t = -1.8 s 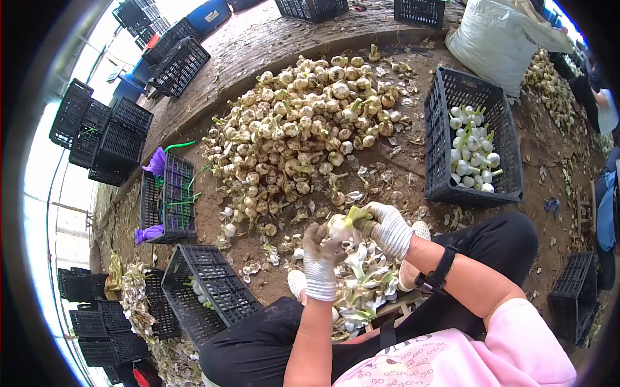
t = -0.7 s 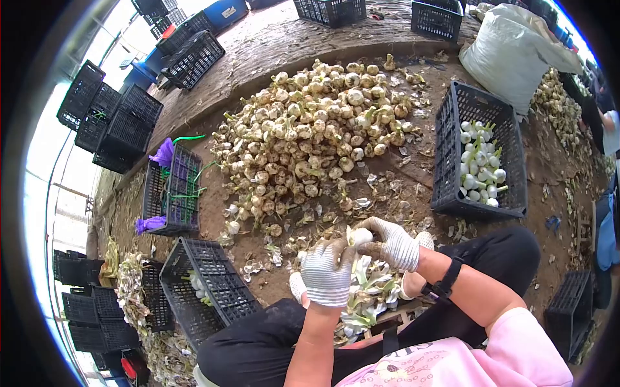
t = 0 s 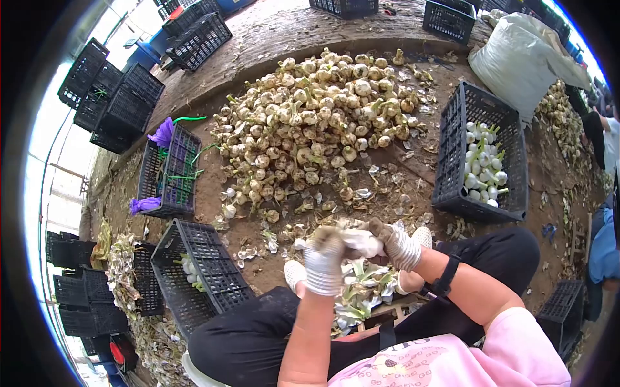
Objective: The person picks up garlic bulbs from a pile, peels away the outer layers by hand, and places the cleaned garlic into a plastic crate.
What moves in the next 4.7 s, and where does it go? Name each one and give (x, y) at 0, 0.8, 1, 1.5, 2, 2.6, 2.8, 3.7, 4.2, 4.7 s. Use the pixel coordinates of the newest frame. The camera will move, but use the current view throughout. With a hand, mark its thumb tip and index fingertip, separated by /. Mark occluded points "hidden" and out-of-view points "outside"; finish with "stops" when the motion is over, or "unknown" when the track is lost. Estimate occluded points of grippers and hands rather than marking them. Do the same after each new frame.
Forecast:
garlic bulb: (362, 242) (382, 243) (378, 233) (345, 239) (187, 278) hidden hidden hidden hidden hidden
garlic bulb with green stem: hidden hidden hidden hidden hidden hidden hidden (346, 196) (361, 217) (347, 224)
left hand: (336, 230)/(337, 232) (325, 231)/(326, 231) (342, 257)/(326, 233) (350, 243)/(347, 227) (190, 283)/(203, 265) (288, 191)/(291, 199) (298, 165)/(290, 168) (349, 193)/(335, 186) (375, 233)/(349, 207) (360, 231)/(336, 212)
right hand: (373, 224)/(356, 234) (393, 206)/(352, 230) (393, 198)/(362, 225) (363, 227)/(352, 226) (368, 233)/(361, 239) (369, 231)/(362, 235) (375, 231)/(369, 235) (369, 201)/(371, 193) (369, 197)/(366, 199) (365, 213)/(359, 207)

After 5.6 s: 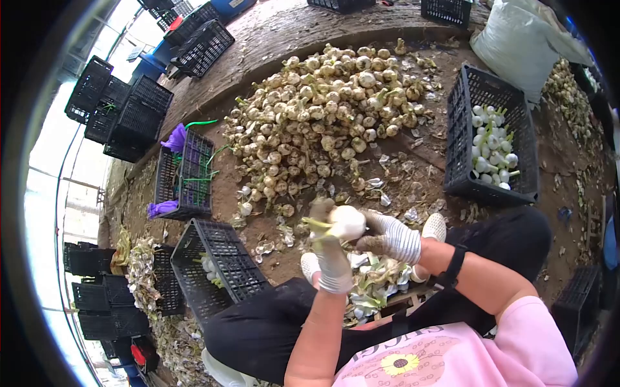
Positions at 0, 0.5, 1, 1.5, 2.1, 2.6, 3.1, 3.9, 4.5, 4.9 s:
garlic bulb with green stem: (347, 223) (367, 219) (367, 223) (368, 231) (375, 213) (373, 213) (374, 213) (437, 145) hidden hidden
left hand: (318, 234)/(324, 200) (335, 220)/(334, 224) (358, 238)/(349, 225) (323, 223)/(323, 222) (361, 233)/(349, 216) (360, 226)/(354, 216) (349, 223)/(349, 220) (358, 259)/(349, 245) (283, 195)/(279, 197) (276, 181)/(266, 180)
right hand: (357, 242)/(349, 217) (370, 232)/(362, 208) (369, 236)/(363, 213) (377, 240)/(364, 221) (389, 214)/(370, 198) (376, 228)/(369, 200) (393, 216)/(367, 197) (443, 162)/(431, 152) (383, 191)/(377, 192) (378, 210)/(373, 206)

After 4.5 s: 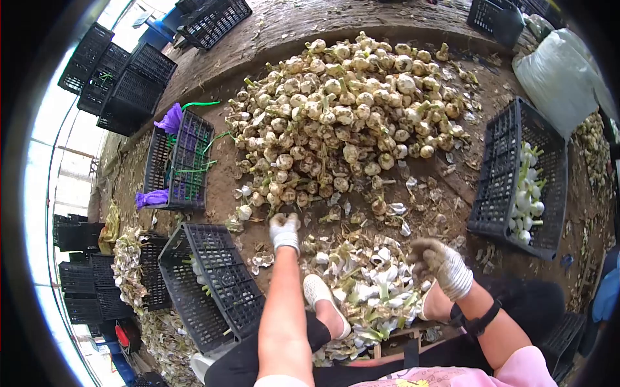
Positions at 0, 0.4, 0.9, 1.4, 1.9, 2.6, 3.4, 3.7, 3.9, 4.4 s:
garlic bulb with stem: hidden hidden (397, 239) hidden hidden (398, 291) (404, 317) (405, 319) (400, 326) (385, 313)
white garlic bulb with green stem: hidden hidden hidden hidden (357, 188) (215, 311) stops
left hand: (293, 212)/(286, 213) (282, 186)/(271, 183) (394, 232)/(393, 227) (389, 268)/(388, 256) (391, 296)/(387, 283) (412, 299)/(391, 272) (411, 324)/(409, 314) (417, 331)/(408, 314) (429, 345)/(402, 313) (361, 304)/(376, 291)
right hand: (425, 252)/(414, 246) (409, 264)/(403, 255) (464, 225)/(457, 215) (529, 187)/(531, 190) (363, 238)/(342, 210) (427, 287)/(422, 277) (424, 308)/(408, 293) (418, 311)/(404, 295) (415, 324)/(399, 304) (405, 317)/(399, 304)

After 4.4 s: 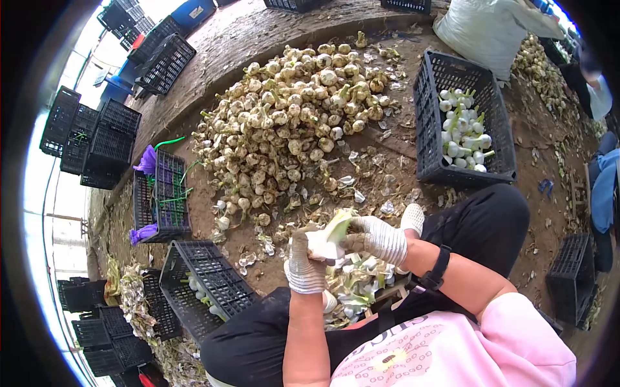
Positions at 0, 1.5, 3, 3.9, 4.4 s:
garlic bulb with stem: (323, 244) (271, 256) (354, 238) (456, 143) hidden
left hand: (294, 234)/(313, 229) (246, 246)/(265, 231) (262, 236)/(268, 235) (337, 232)/(337, 229) (302, 172)/(281, 174)
right hand: (341, 243)/(335, 236) (377, 184)/(362, 174) (362, 206)/(338, 232) (422, 156)/(389, 155) (356, 208)/(347, 211)

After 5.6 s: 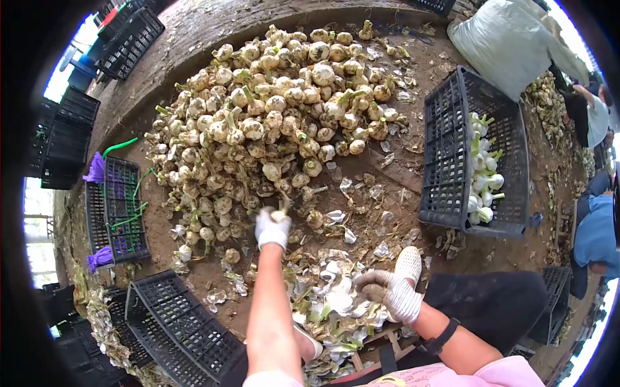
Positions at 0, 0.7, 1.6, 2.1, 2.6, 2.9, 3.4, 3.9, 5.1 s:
garlic bulb with thin stem: (277, 216) (372, 332) (364, 334) (354, 332) (314, 341) (368, 342) (352, 336) (364, 333) (350, 351)
left hand: (288, 218)/(271, 210) (378, 339)/(374, 327) (370, 343)/(365, 331) (355, 348)/(336, 310) (275, 350)/(300, 320) (372, 383)/(346, 325) (364, 342)/(343, 332) (370, 344)/(358, 337) (358, 385)/(327, 325)
right hand: (365, 288)/(357, 283) (376, 316)/(368, 305) (372, 324)/(361, 312) (377, 323)/(368, 315) (363, 336)/(357, 310) (372, 349)/(357, 331) (373, 332)/(368, 323) (374, 317)/(370, 314) (363, 366)/(348, 328)

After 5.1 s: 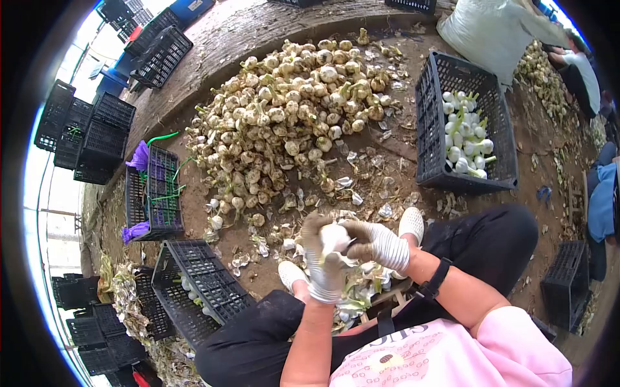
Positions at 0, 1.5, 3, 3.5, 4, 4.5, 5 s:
garlic bulb with thin stem: (334, 238) (355, 237) hidden hidden hidden hidden hidden
garlic bulb: hidden hidden (237, 202) (333, 212) (340, 237) stops
left hand: (332, 250)/(317, 215) (332, 232)/(333, 231) (239, 197)/(236, 201) (326, 222)/(324, 195) (348, 248)/(329, 224) (349, 246)/(324, 224) (344, 235)/(324, 220)
right hand: (346, 256)/(338, 231) (363, 247)/(341, 229) (351, 214)/(350, 215) (355, 194)/(350, 194) (348, 219)/(346, 215) (348, 222)/(344, 217) (347, 243)/(343, 233)

